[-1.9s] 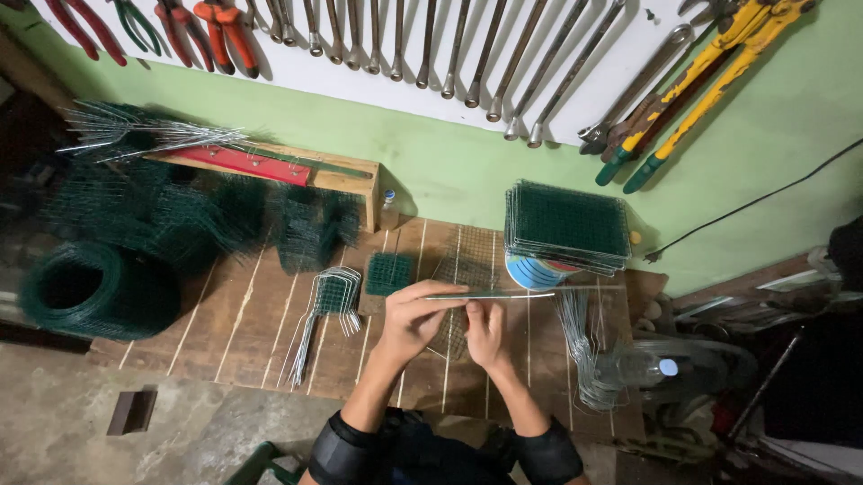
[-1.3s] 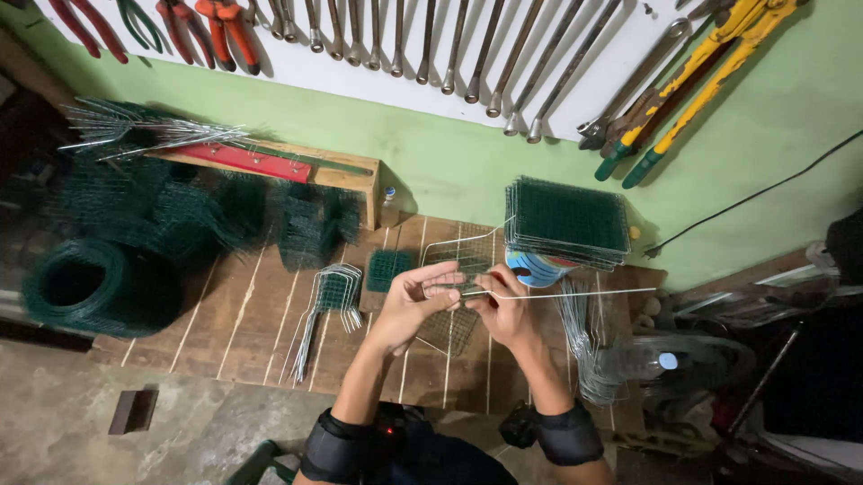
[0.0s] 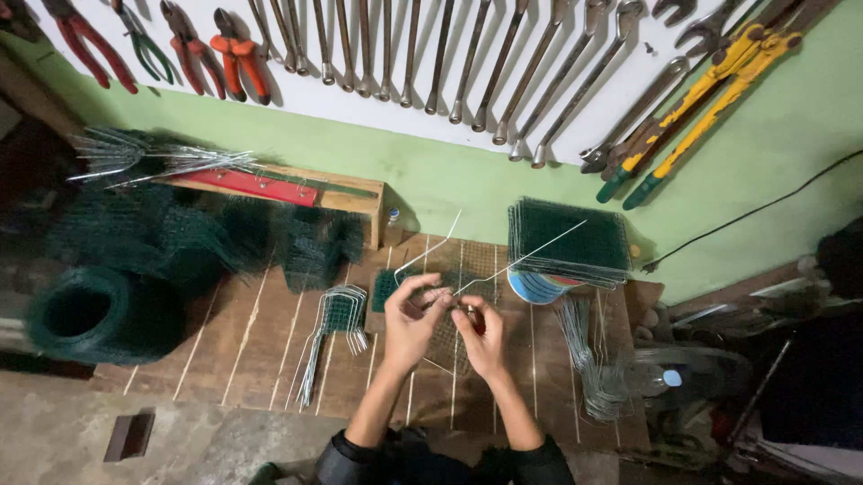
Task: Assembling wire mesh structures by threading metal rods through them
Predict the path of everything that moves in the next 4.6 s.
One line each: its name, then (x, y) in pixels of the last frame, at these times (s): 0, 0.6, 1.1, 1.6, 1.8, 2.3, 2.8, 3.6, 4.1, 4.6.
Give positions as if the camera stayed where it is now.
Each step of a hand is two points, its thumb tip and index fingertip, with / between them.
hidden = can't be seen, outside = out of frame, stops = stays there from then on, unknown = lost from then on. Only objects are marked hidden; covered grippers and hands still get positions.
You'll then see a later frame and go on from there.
bent metal rod frame: (461, 287) (445, 303) (465, 260) (466, 256) (465, 253) (455, 253) (451, 256) (445, 249) (447, 247) (446, 258)
small wire mesh panel: (445, 276) (432, 289) (437, 278) (438, 273) (437, 271) (431, 274) (427, 277) (431, 272) (432, 272) (432, 281)
small red-handled pliers: (472, 314) (478, 278) (475, 292) (469, 298) (468, 297) (460, 303) (459, 302) (438, 310) (433, 310) hidden
left hand: (446, 300)/(439, 278) (407, 290)/(383, 270) (415, 296)/(401, 279) (421, 309)/(403, 297) (418, 309)/(401, 296) (416, 302)/(388, 304) (400, 307)/(390, 303) (411, 304)/(414, 290) stops
right hand: (457, 313)/(460, 307) (461, 275)/(460, 281) (455, 288)/(455, 301) (450, 294)/(450, 306) (445, 293)/(448, 302) (435, 295)/(446, 309) (439, 296)/(450, 312) (443, 317)/(430, 309) (438, 314)/(429, 312) (439, 306)/(432, 331)

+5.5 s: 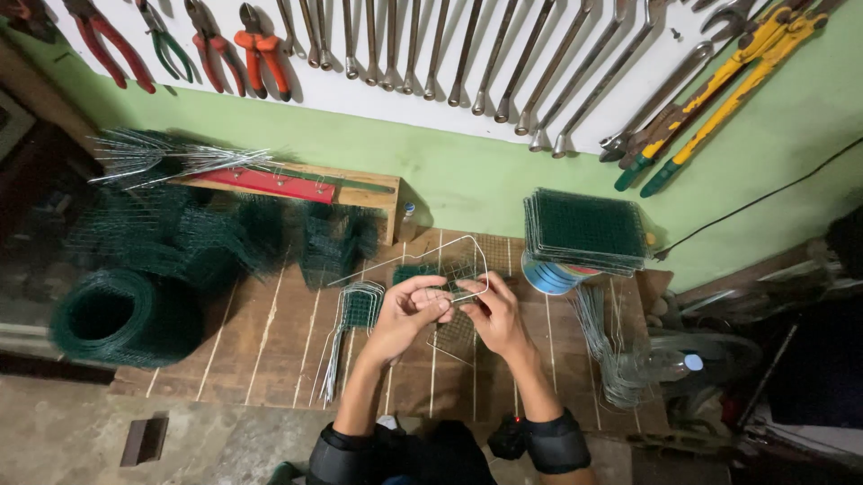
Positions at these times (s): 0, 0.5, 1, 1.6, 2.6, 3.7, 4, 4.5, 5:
bent metal rod frame: (472, 240) (474, 240) (472, 251) (471, 243) (481, 254) (485, 252) (493, 254) (536, 238) (531, 237)
small wire mesh panel: (458, 269) (461, 268) (459, 272) (458, 271) (460, 280) (467, 279) (469, 278) (506, 256) (508, 254)
small red-handled pliers: hidden hidden hidden hidden hidden (502, 310) (506, 301) (549, 287) (546, 287)
left hand: (442, 303)/(444, 281) (446, 301)/(449, 281) (444, 294)/(446, 287) (437, 295)/(443, 281) (445, 310)/(448, 296) (452, 309)/(451, 288) (452, 311)/(449, 292) (489, 294)/(487, 266) (482, 280)/(478, 271)
right hand: (459, 304)/(461, 281) (462, 303)/(464, 283) (459, 299)/(459, 301) (462, 303)/(471, 287) (460, 316)/(467, 289) (492, 319)/(489, 307) (486, 294)/(489, 312) (529, 277)/(522, 289) (528, 273)/(529, 298)

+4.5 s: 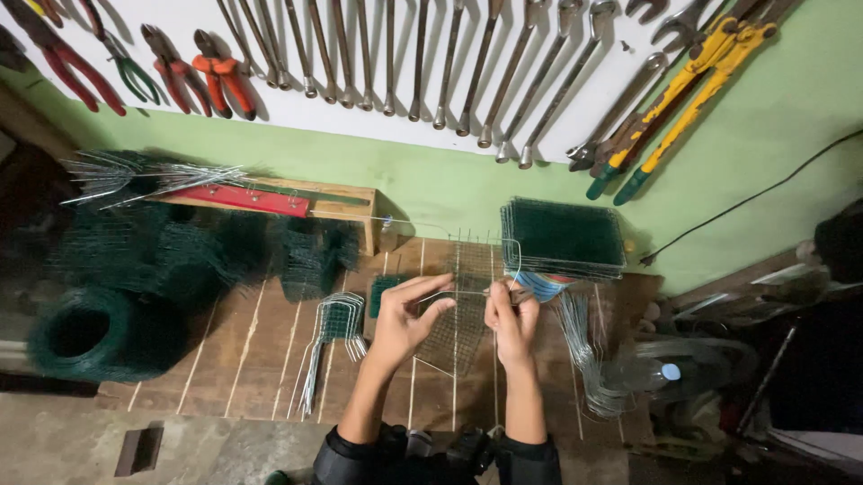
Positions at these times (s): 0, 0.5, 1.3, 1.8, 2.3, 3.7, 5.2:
left hand: (453, 304)/(451, 276) (453, 289)/(450, 280) (456, 288)/(454, 279) (462, 299)/(457, 277) (459, 295)/(453, 286) (448, 298)/(432, 288) (468, 309)/(452, 279)
right hand: (497, 286)/(491, 298) (496, 282)/(498, 307) (498, 282)/(496, 299) (499, 284)/(499, 303) (492, 288)/(492, 305) (496, 297)/(502, 320) (491, 288)/(488, 301)

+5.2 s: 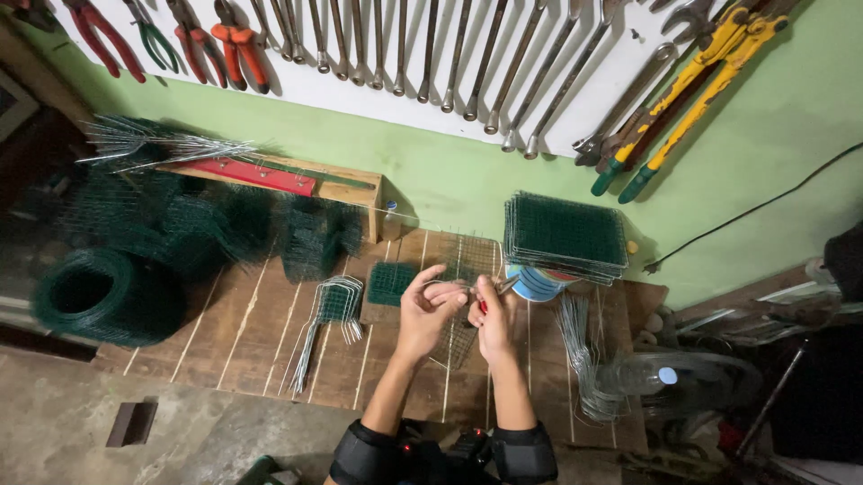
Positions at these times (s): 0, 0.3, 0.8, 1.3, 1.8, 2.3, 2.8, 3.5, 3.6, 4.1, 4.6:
bent metal rod frame: (488, 245) (489, 245) (486, 247) (479, 253) (486, 244) (487, 244) (486, 244) (482, 256) (483, 256) (485, 250) (458, 278)
small wire mesh panel: (467, 260) (466, 258) (462, 258) (454, 264) (462, 258) (461, 256) (461, 257) (457, 262) (458, 263) (461, 259) (437, 271)
small red-handled pliers: (496, 294) (486, 292) (483, 294) (479, 297) (486, 294) (483, 293) (483, 295) (484, 299) (485, 300) (483, 295) (480, 291)
left hand: (460, 298)/(446, 268) (455, 296)/(445, 270) (450, 289)/(448, 285) (444, 291)/(441, 283) (459, 298)/(453, 273) (459, 296)/(455, 278) (456, 293)/(452, 274) (455, 292)/(451, 276) (455, 293)/(452, 279) (453, 291)/(443, 266) (422, 286)/(402, 248)
right hand: (484, 279)/(481, 291) (474, 280)/(472, 290) (465, 284)/(469, 306) (459, 286)/(465, 305) (475, 279)/(475, 294) (470, 279)/(469, 294) (473, 278)/(468, 293) (467, 290)/(475, 310) (468, 292)/(476, 310) (465, 285)/(469, 307) (470, 279)/(460, 280)

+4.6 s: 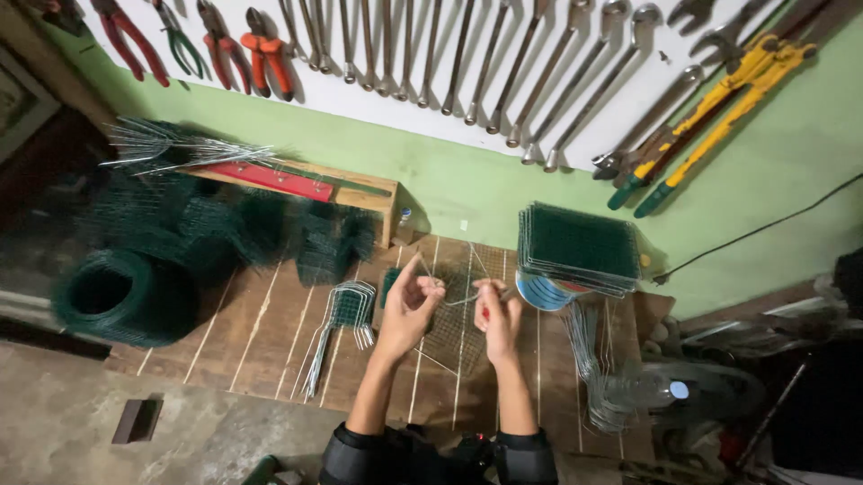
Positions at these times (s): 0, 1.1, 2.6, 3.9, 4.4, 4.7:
bent metal rod frame: (475, 286) (447, 283) (453, 295) stops
small wire mesh panel: (454, 279) (437, 275) stops
small red-handled pliers: (496, 299) (489, 297) (465, 308) (458, 313) stops
left hand: (440, 294)/(419, 256) (421, 290)/(412, 270) (422, 289)/(420, 278) (426, 294)/(420, 273) (421, 294)/(411, 288) (422, 293)/(408, 297)
right hand: (487, 287)/(476, 288) (476, 281)/(469, 291) (446, 288)/(443, 299) (448, 290)/(441, 301) (440, 290)/(436, 301) (440, 289)/(438, 303)

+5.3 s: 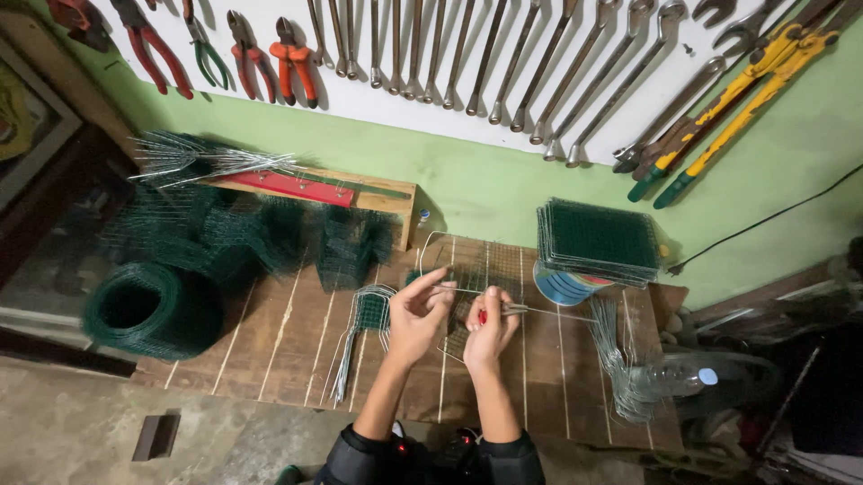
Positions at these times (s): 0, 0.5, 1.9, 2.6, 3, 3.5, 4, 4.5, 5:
left hand: (448, 299)/(445, 271) (450, 299)/(443, 273) (448, 303)/(449, 278) (449, 296)/(451, 280) (443, 294)/(447, 279) (437, 293)/(442, 278) (442, 295)/(435, 288) (423, 285)/(417, 270) (412, 282)/(414, 266)
right hand: (494, 289)/(486, 302) (495, 291)/(487, 300) (499, 292)/(493, 300) (500, 292)/(492, 304) (498, 293)/(491, 303) (491, 293)/(485, 306) (491, 292)/(481, 298) (480, 292)/(475, 298) (487, 286)/(482, 283)

